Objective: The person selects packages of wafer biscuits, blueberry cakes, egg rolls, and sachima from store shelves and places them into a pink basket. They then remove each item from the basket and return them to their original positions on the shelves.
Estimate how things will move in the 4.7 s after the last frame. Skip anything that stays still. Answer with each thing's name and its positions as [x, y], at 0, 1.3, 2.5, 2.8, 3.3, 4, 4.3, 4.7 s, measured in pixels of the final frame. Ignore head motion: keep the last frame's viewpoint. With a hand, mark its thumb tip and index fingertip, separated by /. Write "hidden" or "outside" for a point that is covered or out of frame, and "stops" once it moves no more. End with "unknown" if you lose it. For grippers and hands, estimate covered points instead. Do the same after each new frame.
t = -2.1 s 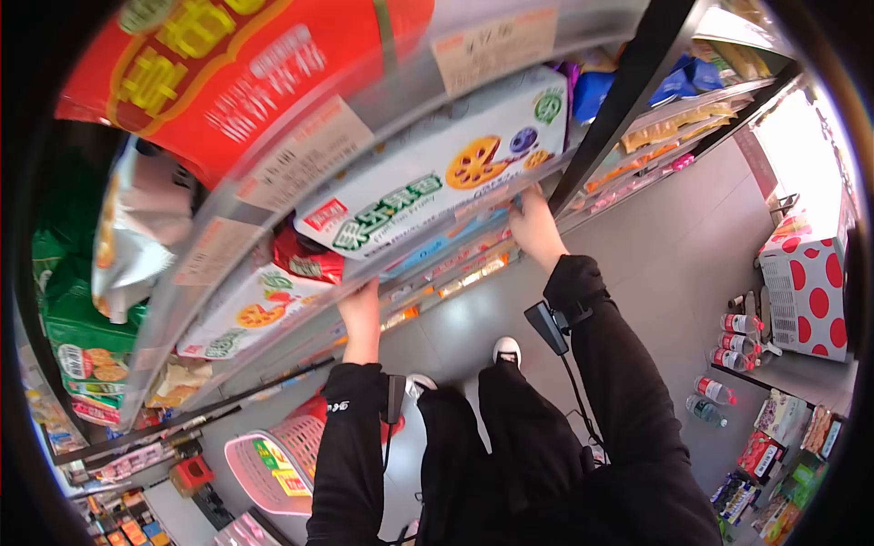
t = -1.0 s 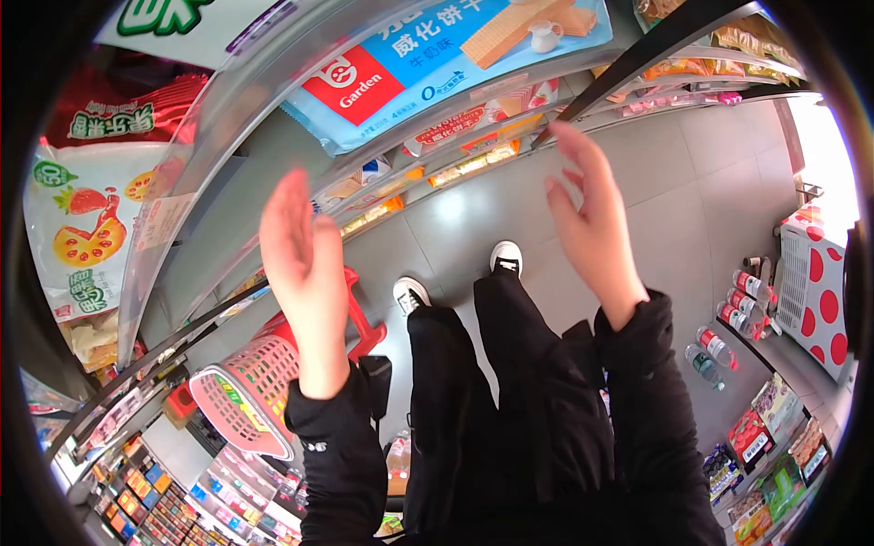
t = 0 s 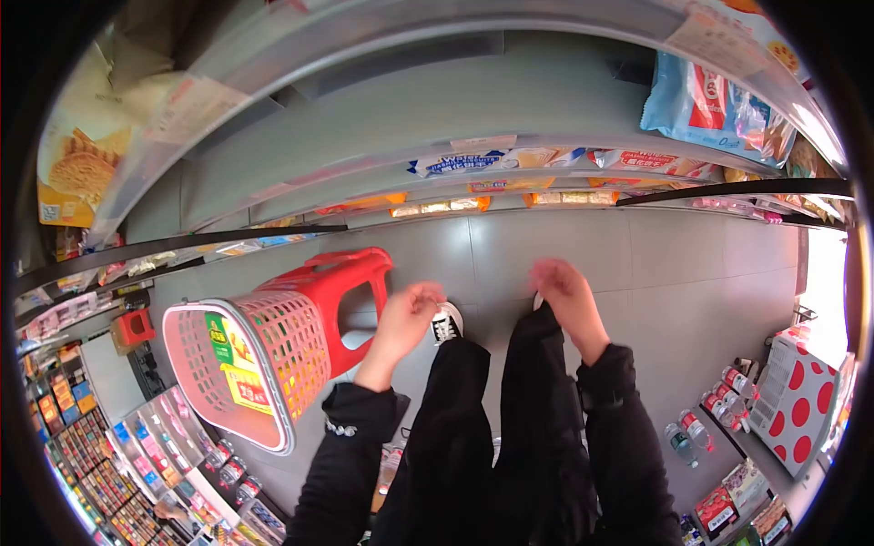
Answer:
blue and white wafer pack: [498, 161] [486, 221] hidden hidden hidden [411, 52] stops
left hand: [431, 302]/[439, 287] [414, 253]/[407, 236] [268, 115]/[260, 108] [252, 129]/[246, 116] [272, 106]/[266, 89] [424, 219]/[418, 187] [413, 138]/[397, 118] [395, 132]/[391, 121]
right hand: [538, 285]/[534, 268] [571, 226]/[575, 226] [575, 52]/[575, 48] [527, 36]/[528, 34] [525, 80]/[522, 71] [578, 176]/[593, 148] [578, 159]/[597, 130] [567, 155]/[584, 135]

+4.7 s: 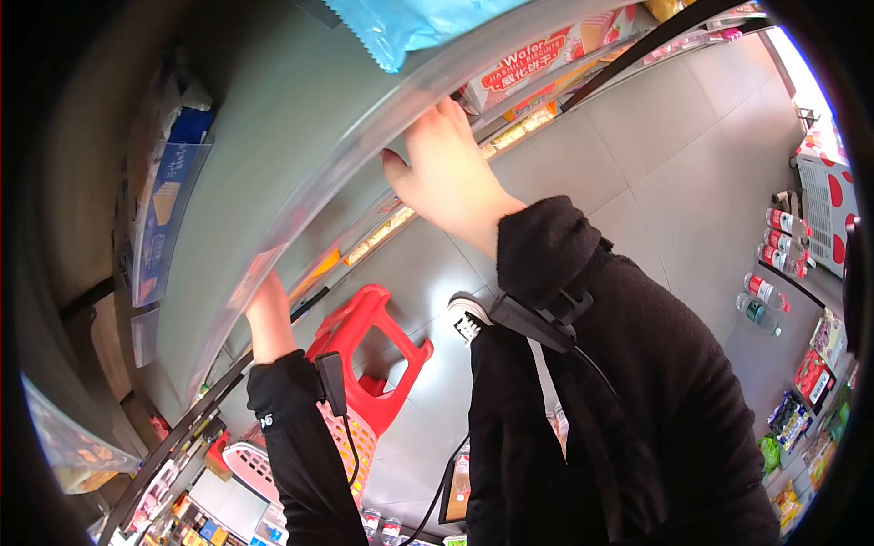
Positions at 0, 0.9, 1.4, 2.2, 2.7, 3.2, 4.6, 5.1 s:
blue and white wafer pack: hidden [392, 336] [218, 232] hidden hidden [131, 194] hidden hidden
blue and white wafer pack: hidden hidden hidden hidden hidden [391, 127] [227, 335] [188, 261]
left hand: [250, 247]/[244, 235] [343, 429]/[328, 418] [131, 384]/[123, 363] [117, 318]/[109, 305] [345, 310]/[321, 282] [276, 218]/[273, 207] [214, 433]/[198, 416] [168, 347]/[152, 329]
right hand: [400, 152]/[402, 110] [503, 366]/[495, 343] [193, 223]/[167, 185] [193, 151]/[159, 115] [420, 194]/[399, 151] [394, 136]/[395, 103] [356, 355]/[317, 316] [248, 214]/[234, 186]

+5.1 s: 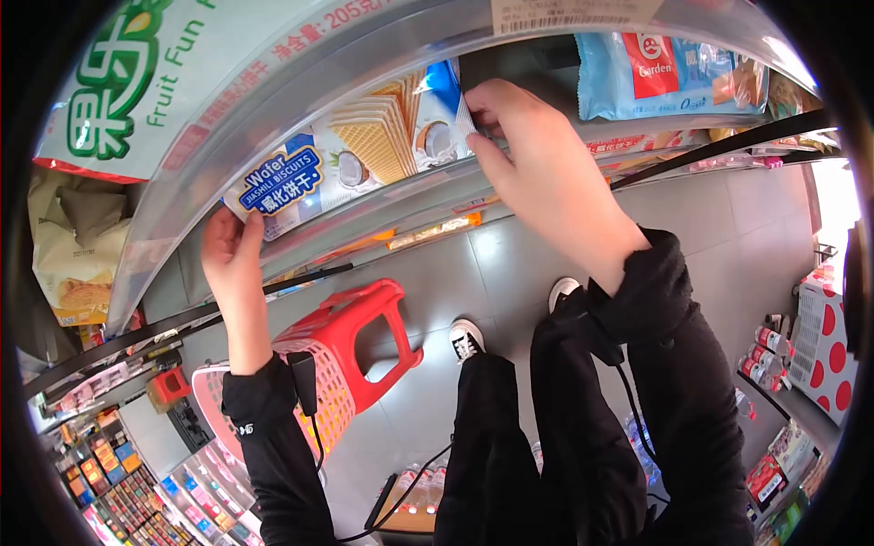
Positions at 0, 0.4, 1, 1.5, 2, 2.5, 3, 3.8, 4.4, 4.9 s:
red and white strawberry wafer pack: [635, 143] [635, 143] [635, 143] [637, 145] [575, 246] [434, 333] [225, 332] hidden hidden hidden
left hand: [255, 216]/[241, 194] [305, 323]/[296, 299] [580, 166]/[565, 142] [584, 137]/[568, 120] [509, 272]/[502, 258] [349, 370]/[346, 349] [181, 371]/[175, 344] [132, 274]/[132, 262] [129, 237]/[132, 222] [149, 250]/[150, 236]
right hand: [484, 139]/[482, 119] [586, 255]/[579, 217] [680, 156]/[703, 137] [676, 144]/[685, 121] [650, 267]/[658, 243] [543, 345]/[554, 323] [306, 386]/[294, 322] [204, 219]/[206, 201] [199, 219]/[201, 203] [205, 279]/[198, 251]

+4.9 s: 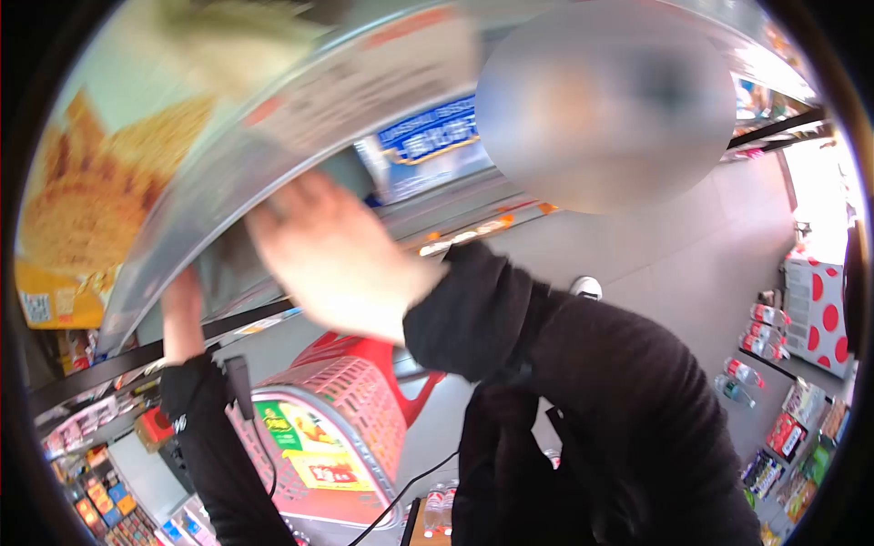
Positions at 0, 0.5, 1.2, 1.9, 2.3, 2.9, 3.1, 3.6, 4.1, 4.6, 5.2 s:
red and white strawberry wafer pack: hidden hidden [694, 124] [649, 129] [661, 177] [502, 346] [345, 332] [241, 246] [254, 247] stops
left hand: [160, 240]/[159, 225] [454, 322]/[454, 305] [611, 113]/[588, 108] [600, 115]/[586, 104] [623, 215]/[602, 195] [400, 408]/[359, 376] [261, 378]/[237, 351] [194, 291]/[179, 262] [207, 317]/[180, 297] [446, 468]/[450, 449] [440, 522]/[435, 502]
right hand: [285, 254]/[275, 212] [629, 240]/[623, 215] [709, 140]/[713, 123] [688, 116]/[689, 112] [707, 186]/[710, 178] [630, 352]/[636, 303] [507, 372]/[497, 289] [282, 248]/[282, 171] [337, 316]/[312, 234] [530, 448]/[518, 433] [627, 485]/[611, 461]

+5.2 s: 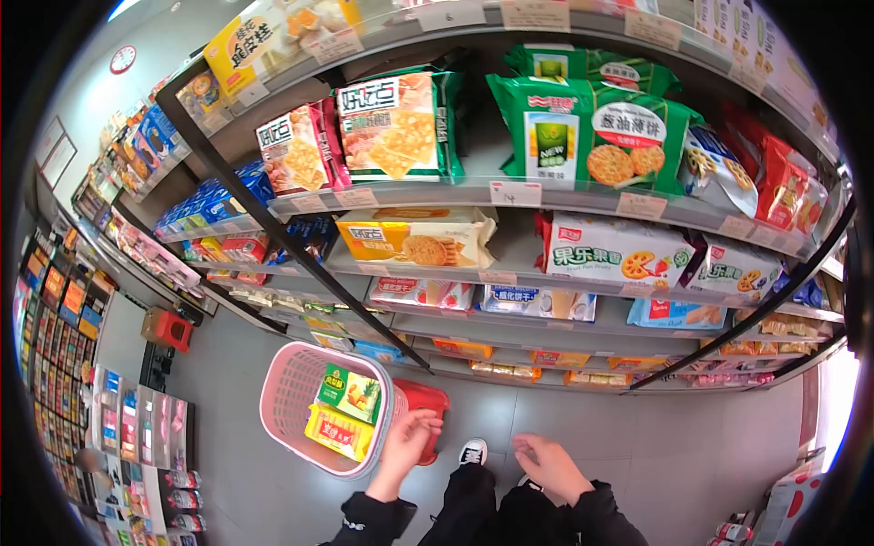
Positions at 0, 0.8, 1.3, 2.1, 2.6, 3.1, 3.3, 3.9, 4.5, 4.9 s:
left hand: [427, 428]/[434, 414] [385, 281]/[385, 273] [379, 280]/[380, 276] [367, 329]/[362, 309] [440, 447]/[447, 431] [440, 482]/[445, 466] [434, 496]/[439, 481] [381, 475]/[387, 460] [306, 437]/[311, 429] [305, 414]/[310, 409]
right hand: [521, 457]/[518, 442] [450, 299]/[454, 289] [450, 297]/[452, 291] [468, 378]/[467, 359] [565, 476]/[565, 451] [608, 527]/[606, 500] [598, 528]/[595, 505] [522, 511]/[521, 491] [328, 458]/[327, 447] [342, 446]/[345, 434]

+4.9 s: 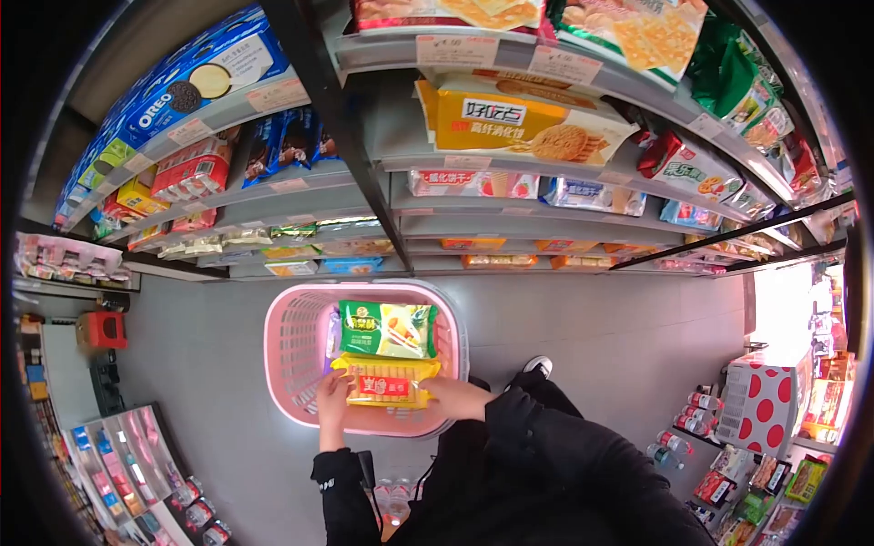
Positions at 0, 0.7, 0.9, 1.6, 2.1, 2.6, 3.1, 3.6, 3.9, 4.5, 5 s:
green pineapple cake pack: [386, 329] [383, 328] [384, 329] [355, 345] [428, 320] [628, 293] [672, 285] [675, 245] [664, 232] [658, 226] hidden
left hand: [342, 380]/[342, 371] [348, 322]/[344, 325] [348, 324]/[349, 326] [319, 362]/[321, 358] [370, 350]/[373, 346] [601, 305]/[597, 300] [656, 286]/[653, 284] [654, 245]/[654, 244] [647, 227]/[645, 218] [649, 216]/[643, 210] [620, 306]/[618, 299]
right hand: [432, 405]/[422, 387] [421, 343]/[429, 325] [421, 344]/[430, 322] [398, 350]/[405, 332] [485, 317]/[484, 299] [653, 303]/[650, 295] [687, 300]/[686, 295] [690, 257]/[690, 246] [678, 237]/[681, 230] [674, 229]/[676, 219] [633, 318]/[629, 311]

